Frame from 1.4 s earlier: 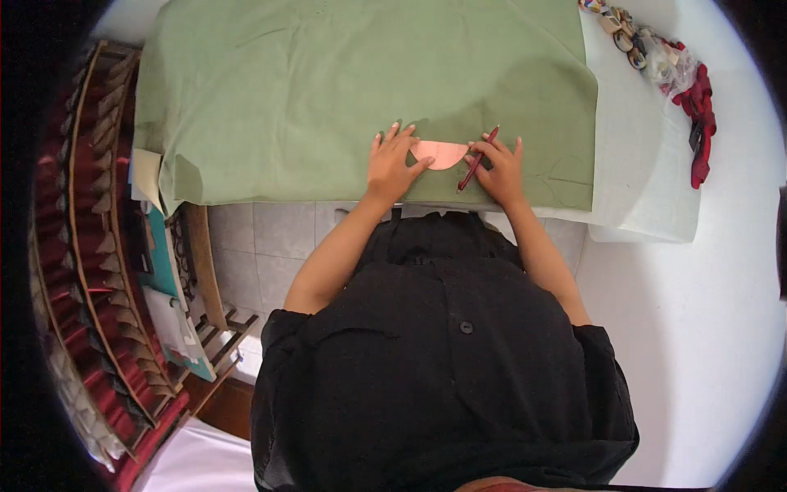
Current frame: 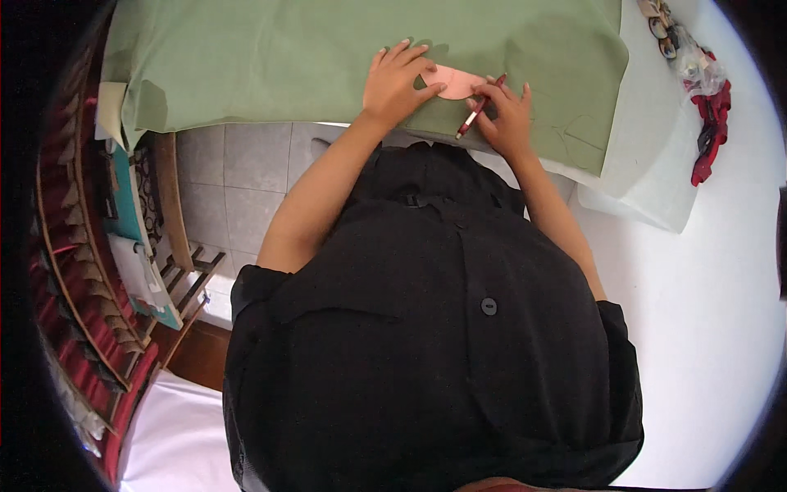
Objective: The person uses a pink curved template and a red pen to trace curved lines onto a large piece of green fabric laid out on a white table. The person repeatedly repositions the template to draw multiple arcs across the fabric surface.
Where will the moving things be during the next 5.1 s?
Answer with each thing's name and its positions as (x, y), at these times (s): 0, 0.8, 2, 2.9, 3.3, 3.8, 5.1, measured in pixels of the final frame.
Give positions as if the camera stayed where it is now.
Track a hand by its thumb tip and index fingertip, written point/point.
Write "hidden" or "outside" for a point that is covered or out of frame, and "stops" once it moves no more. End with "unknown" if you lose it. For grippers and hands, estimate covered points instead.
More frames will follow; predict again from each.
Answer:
red pen: (481, 107) (487, 101) (454, 48) (511, 94) (491, 95) stops
left hand: (439, 85)/(430, 65) (439, 122)/(442, 94) (443, 120)/(442, 91) (408, 73)/(413, 58) (403, 74)/(404, 58) (408, 77)/(403, 61) (412, 77)/(406, 61)
right hand: (472, 102)/(477, 86) (478, 95)/(477, 81) (432, 62)/(434, 52) (497, 85)/(504, 75) (478, 89)/(487, 82) stops

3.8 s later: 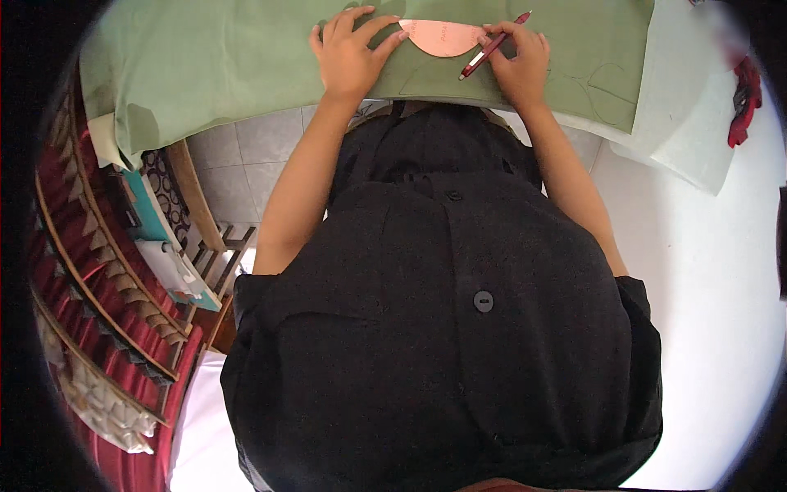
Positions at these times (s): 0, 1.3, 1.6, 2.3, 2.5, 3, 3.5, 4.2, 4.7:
left hand: (399, 36)/(391, 19) (404, 36)/(394, 19) (404, 35)/(394, 19) (404, 34)/(393, 18) (404, 34)/(393, 17) (402, 32)/(388, 18) (401, 30)/(388, 16) (407, 32)/(395, 17) (426, 60)/(443, 43)
right hand: (482, 40)/(490, 29) (478, 45)/(495, 29) (478, 45)/(495, 28) (476, 43)/(494, 27) (474, 46)/(492, 27) (474, 48)/(492, 28) (473, 47)/(490, 27) (471, 53)/(486, 27) (478, 48)/(491, 24)

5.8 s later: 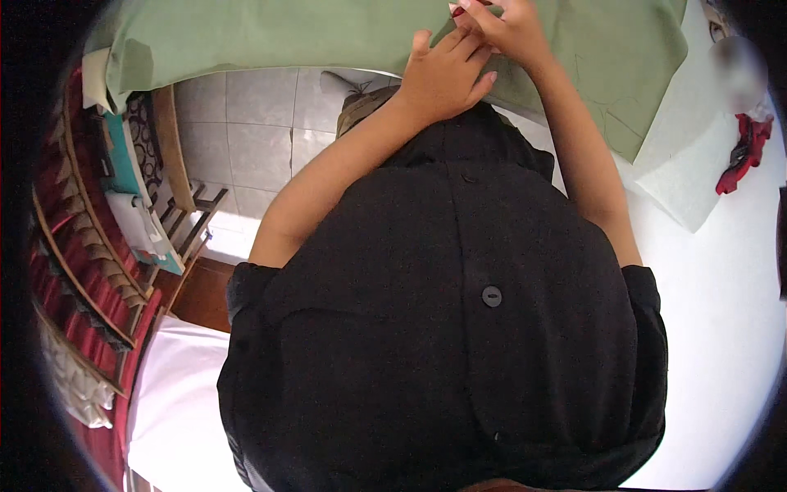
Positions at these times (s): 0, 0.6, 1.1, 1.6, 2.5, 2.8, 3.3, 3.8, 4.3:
pink semicircular paper template: (471, 23) (470, 25) (466, 18) (463, 17) (460, 16) (460, 17) (474, 26) (489, 30) (486, 30)
red pen: (462, 9) (469, 6) outside outside (452, 0) outside (475, 2) (560, 23) (576, 45)
left hand: (488, 73)/(487, 49) (488, 73)/(486, 49) (486, 67)/(489, 49) (484, 65)/(488, 50) (482, 62)/(487, 47) (483, 63)/(487, 48) (481, 62)/(485, 48) (474, 54)/(486, 44) (462, 39)/(483, 39)
right hand: outside (461, 5)/(467, 4) outside outside outside outside outside (532, 20)/(537, 25) (550, 33)/(553, 36)

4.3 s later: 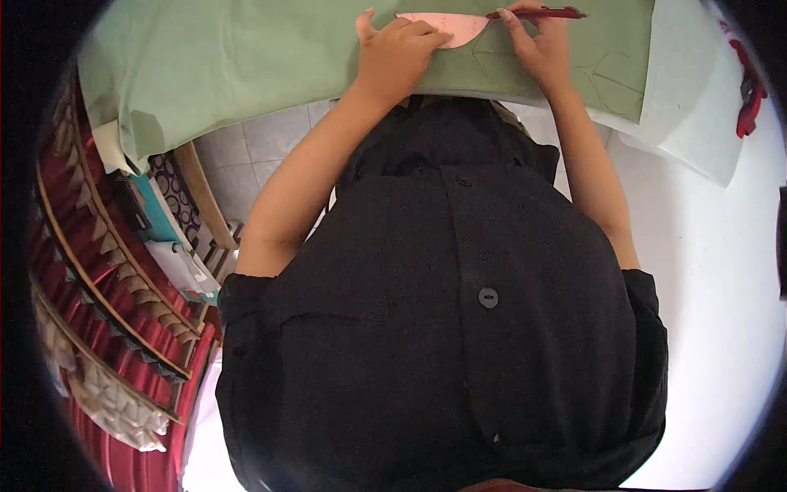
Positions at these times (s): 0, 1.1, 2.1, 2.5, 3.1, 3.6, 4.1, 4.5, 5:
red pen: (536, 14) (541, 28) (525, 57) (511, 73) (496, 71) (477, 68) (456, 65) (449, 62) (446, 62)
left hand: (426, 43)/(447, 37) (418, 38)/(445, 35) (431, 26)/(432, 30) (430, 27)/(430, 31) (422, 31)/outside (423, 25)/outside stops
right hand: (506, 10)/(511, 12) (512, 20)/(516, 18) (493, 40)/(501, 36) (479, 55)/(486, 50) (462, 60)/(469, 53) (448, 61)/(453, 52) (428, 55)/(430, 47) (422, 49)/(424, 44) (421, 50)/(421, 43)

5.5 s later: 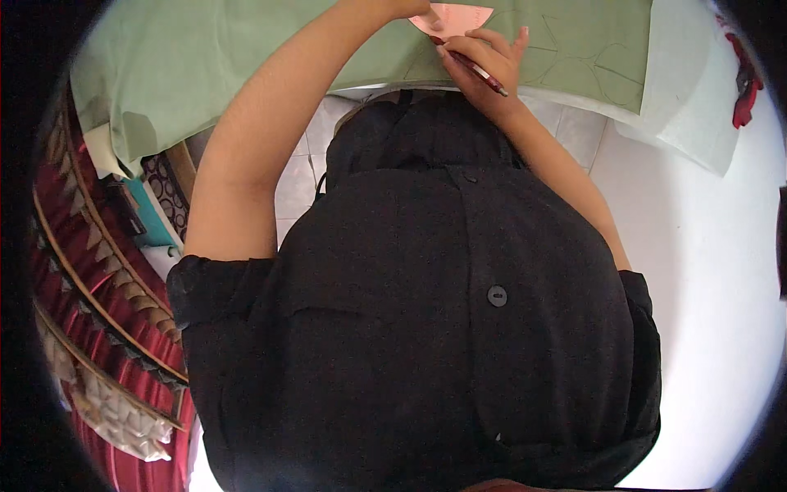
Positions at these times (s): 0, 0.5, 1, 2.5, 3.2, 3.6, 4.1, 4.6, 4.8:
pink semicircular paper template: (451, 18) (450, 22) (454, 20) (374, 45) (374, 46) (386, 73) (381, 45) (383, 55) (390, 54)
red pen: (472, 66) (489, 72) (547, 64) (482, 27) (467, 28) (463, 38) (476, 52) (470, 63) (474, 65)
left hand: (424, 17)/outside (423, 22)/outside (426, 23)/outside (369, 66)/(369, 45) (388, 67)/(357, 32) (377, 90)/(373, 62) (368, 55)/(353, 53) (373, 62)/(372, 40) (378, 64)/(378, 40)
right hand: (441, 54)/(442, 47) (457, 57)/(463, 52) (518, 40)/(522, 35) (471, 22)/(470, 9) (454, 29)/(449, 15) (453, 37)/(444, 24) (469, 47)/(470, 32) (463, 65)/(468, 41) (465, 66)/(471, 43)

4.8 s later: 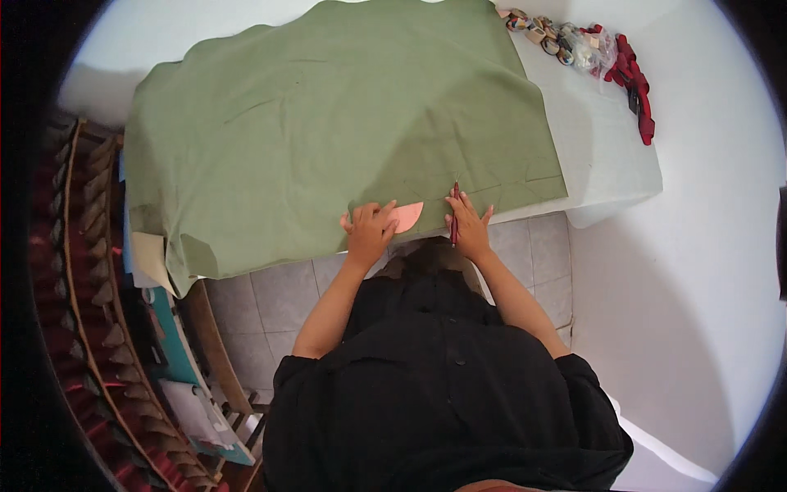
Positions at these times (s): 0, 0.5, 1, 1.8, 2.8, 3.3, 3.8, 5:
left hand: (394, 224)/(392, 207) (395, 222)/(394, 208) (395, 221)/(394, 208) (402, 224)/(403, 202) (411, 233)/(410, 209) (411, 231)/(407, 209) (407, 229)/(405, 208) (407, 236)/(408, 225)
right hand: (448, 217)/(448, 199) (446, 215)/(446, 198) (446, 213)/(448, 196) (428, 223)/(435, 200) stops

